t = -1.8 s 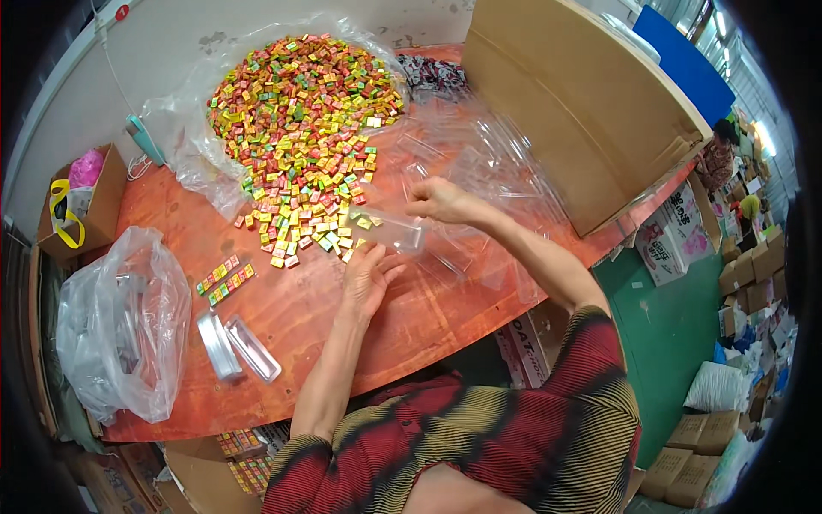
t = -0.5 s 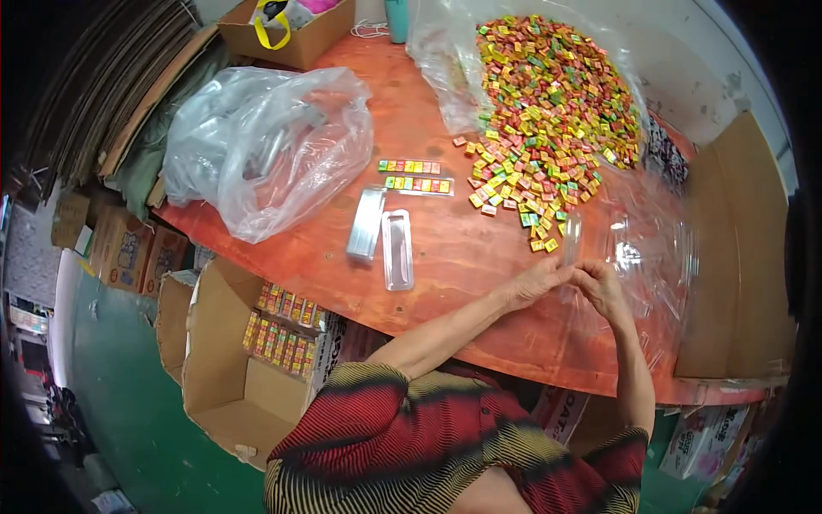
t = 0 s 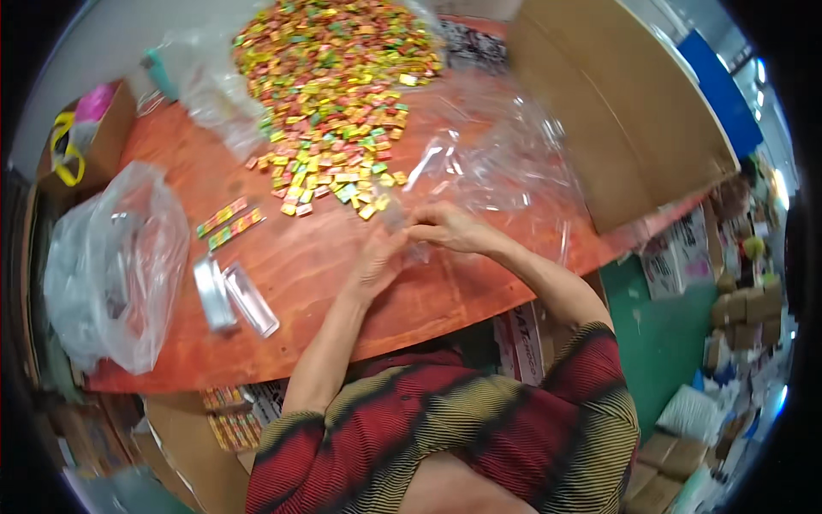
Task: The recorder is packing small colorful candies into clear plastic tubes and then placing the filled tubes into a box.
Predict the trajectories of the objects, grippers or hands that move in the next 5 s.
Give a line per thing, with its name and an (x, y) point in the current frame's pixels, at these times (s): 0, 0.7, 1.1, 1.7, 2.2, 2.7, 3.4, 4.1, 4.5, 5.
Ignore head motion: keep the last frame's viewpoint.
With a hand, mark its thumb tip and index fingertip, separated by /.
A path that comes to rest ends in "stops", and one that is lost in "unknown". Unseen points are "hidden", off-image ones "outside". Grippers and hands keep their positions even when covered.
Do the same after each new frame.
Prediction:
thin stack of clear plastic trays: (403, 231) (415, 231) (411, 232) (410, 228) (406, 234) (406, 231) (417, 234) (417, 243) hidden hidden
small stack of clear plastic trays: (250, 299) (250, 299) (250, 299) (250, 299) (250, 299) (250, 299) (250, 299) (250, 299) (250, 299) (268, 285)
thick stack of clear plastic trays: (213, 294) (213, 294) (213, 294) (213, 294) (213, 294) (213, 294) (213, 294) (213, 294) (213, 294) (247, 305)
left hand: (412, 231)/(417, 214) (423, 226)/(424, 216) (414, 226)/(424, 216) (414, 219)/(424, 211) (410, 214)/(420, 216) (407, 223)/(421, 226) (417, 210)/(429, 212) (426, 234)/(429, 224) (352, 254)/(333, 239) (246, 294)/(226, 284)
right hand: (416, 232)/(417, 236) (468, 169)/(475, 162) (424, 245)/(425, 249) (423, 248)/(424, 244) (484, 157)/(491, 152) (420, 248)/(423, 250) (426, 246)/(425, 235) (431, 241)/(439, 246) (483, 125)/(486, 112) (297, 309)/(291, 288)

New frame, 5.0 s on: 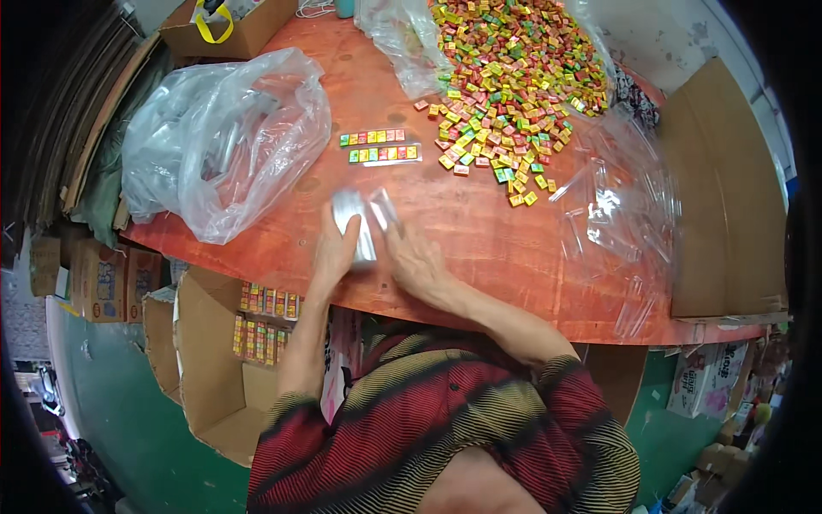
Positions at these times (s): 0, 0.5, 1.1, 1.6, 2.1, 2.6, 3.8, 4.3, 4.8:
small stack of clear plastic trays: (388, 218) (506, 230) (474, 237) (491, 273) (498, 261) (484, 253) (501, 241) (503, 244) (507, 242)
thick stack of clear plastic trays: (353, 229) (390, 202) (385, 214) stops
left hand: (360, 218)/(340, 201) (410, 202)/(379, 176) (474, 233)/(466, 212) (484, 262)/(484, 243) (503, 255)/(498, 232) (487, 244)/(486, 227) (495, 238)/(496, 220) (502, 240)/(504, 224) (506, 236)/(508, 220)
right hand: (399, 255)/(404, 233) (517, 236)/(516, 222) (493, 255)/(495, 245) (489, 285)/(486, 289) (510, 269)/(506, 279) (533, 249)/(537, 258) (507, 262)/(507, 270) (513, 264)/(513, 275) (605, 188)/(613, 187)

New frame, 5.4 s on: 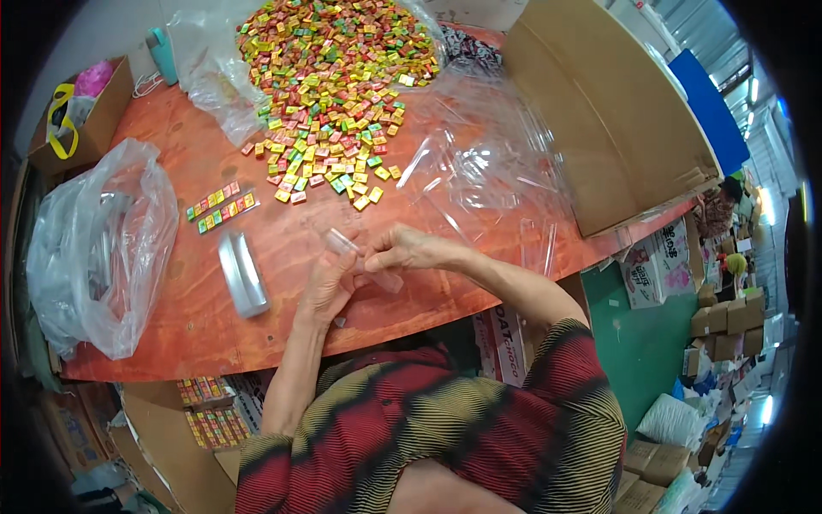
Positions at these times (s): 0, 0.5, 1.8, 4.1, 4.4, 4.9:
thick stack of clear plastic trays: (242, 274) (242, 274) (242, 274) (353, 244) (340, 246) (348, 250)
left hand: (356, 251)/(360, 232) (365, 246)/(367, 228) (369, 258)/(372, 234) (365, 231)/(355, 220) (348, 235)/(334, 216) (352, 238)/(347, 227)
right hand: (372, 273)/(377, 278) (460, 133)/(470, 126) (381, 275)/(384, 279) (380, 246)/(387, 253) (358, 251)/(365, 257) (492, 114)/(493, 108)

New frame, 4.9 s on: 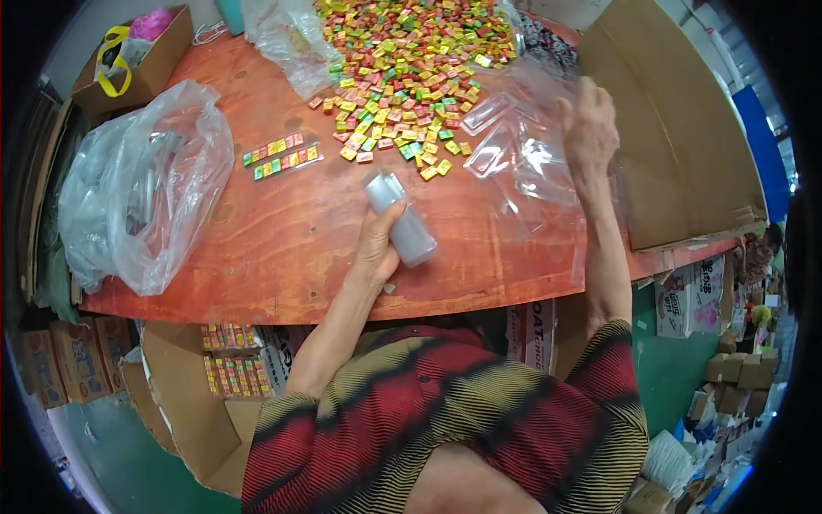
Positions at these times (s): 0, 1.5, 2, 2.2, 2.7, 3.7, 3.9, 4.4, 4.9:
thick stack of clear plastic trays: (401, 220) (411, 230) (409, 222) (401, 227) (408, 224) (419, 218) stops
left hand: (407, 208)/(402, 197) (415, 222)/(410, 205) (420, 212)/(410, 197) (406, 215)/(400, 202) (406, 210)/(405, 200) (421, 208)/(419, 198) (417, 212)/(414, 203) stops
right hand: (562, 109)/(563, 104) (426, 241)/(431, 251) (462, 205)/(462, 198) (415, 237)/(416, 237) (520, 155)/(520, 144) (432, 228)/(434, 220) (429, 232)/(432, 237) (538, 125)/(541, 124) (430, 236)/(433, 242)

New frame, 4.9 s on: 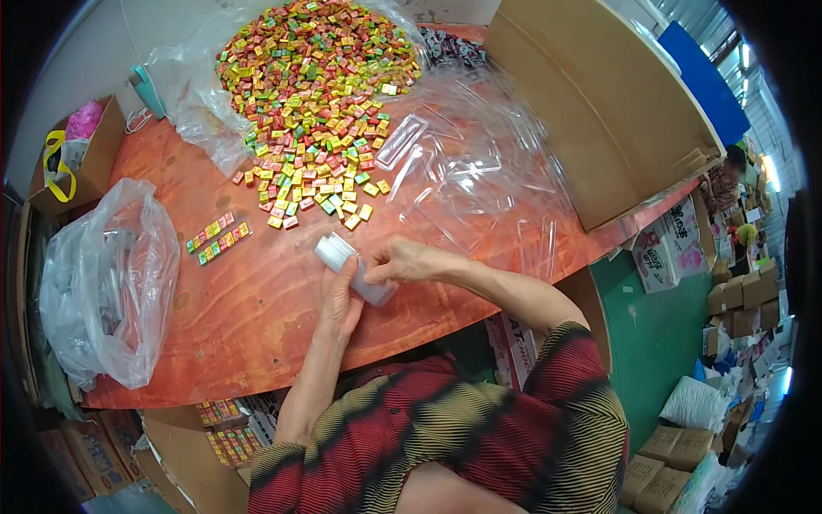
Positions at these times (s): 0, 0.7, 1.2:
thick stack of clear plastic trays: (355, 269) (356, 266) (376, 286)
left hand: (353, 260)/(352, 249) (361, 263)/(357, 249) (378, 284)/(374, 270)
right hand: (371, 281)/(377, 284) (377, 274)/(382, 263) (414, 282)/(414, 284)

